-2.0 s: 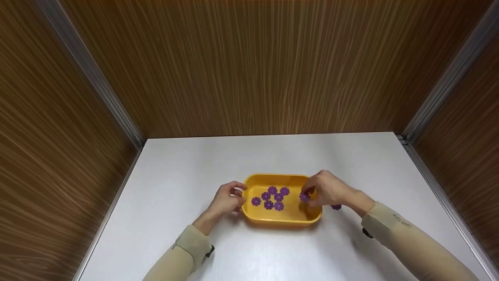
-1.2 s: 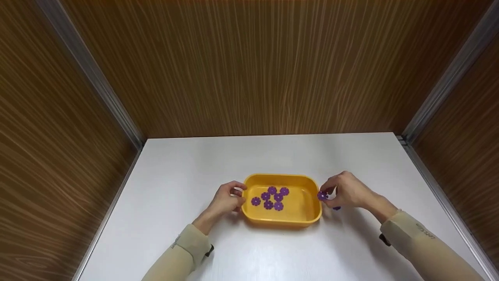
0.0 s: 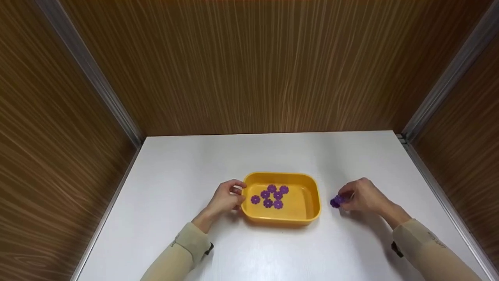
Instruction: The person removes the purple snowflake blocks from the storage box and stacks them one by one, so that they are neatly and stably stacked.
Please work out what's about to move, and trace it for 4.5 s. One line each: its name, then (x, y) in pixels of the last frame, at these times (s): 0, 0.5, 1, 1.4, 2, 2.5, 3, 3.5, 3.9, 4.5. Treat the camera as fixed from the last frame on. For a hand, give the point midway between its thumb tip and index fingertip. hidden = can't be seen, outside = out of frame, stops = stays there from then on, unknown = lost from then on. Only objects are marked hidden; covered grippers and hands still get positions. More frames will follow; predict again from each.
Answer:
right hand: (344, 200) (341, 202) (340, 203) (340, 204) (340, 204) (333, 195) (316, 192) (304, 193) (297, 194) (289, 195)

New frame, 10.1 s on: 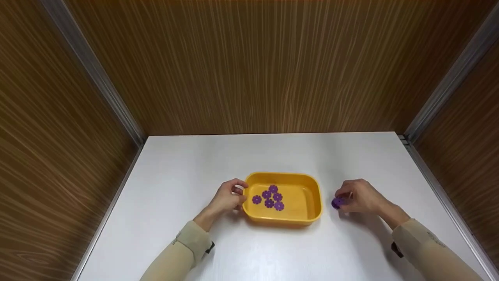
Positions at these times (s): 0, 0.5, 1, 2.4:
right hand: (341, 202) (340, 204) (340, 204) (326, 187)

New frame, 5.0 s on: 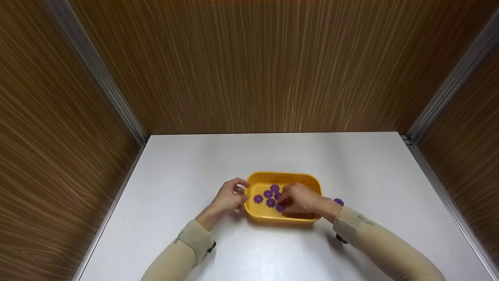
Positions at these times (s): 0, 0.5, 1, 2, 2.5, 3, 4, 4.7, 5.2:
purple snowflake block: (281, 207) (280, 208) (280, 208) (285, 204) (298, 196) (310, 194) (331, 195) (338, 202) (338, 202)
right hand: (283, 206) (283, 207) (284, 208) (289, 200) (302, 192) (315, 189) (338, 190) (344, 197) (345, 197)

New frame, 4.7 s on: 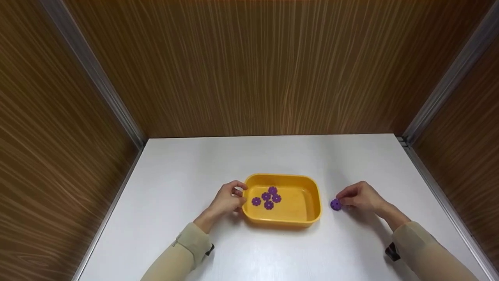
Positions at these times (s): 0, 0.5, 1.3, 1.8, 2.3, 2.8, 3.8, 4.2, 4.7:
right hand: (341, 199) (342, 198) (342, 199) (335, 206) (337, 207) (330, 191) (291, 194) (287, 196) (282, 198)

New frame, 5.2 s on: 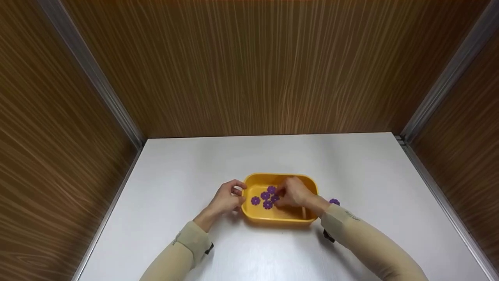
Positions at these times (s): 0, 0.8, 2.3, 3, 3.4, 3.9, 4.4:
purple snowflake block: (275, 199) (281, 200) (306, 191) (320, 192) (326, 194) (333, 198) (335, 202)
right hand: (278, 197) (283, 199) (311, 191) (323, 193) (330, 194) (337, 199) (339, 204)

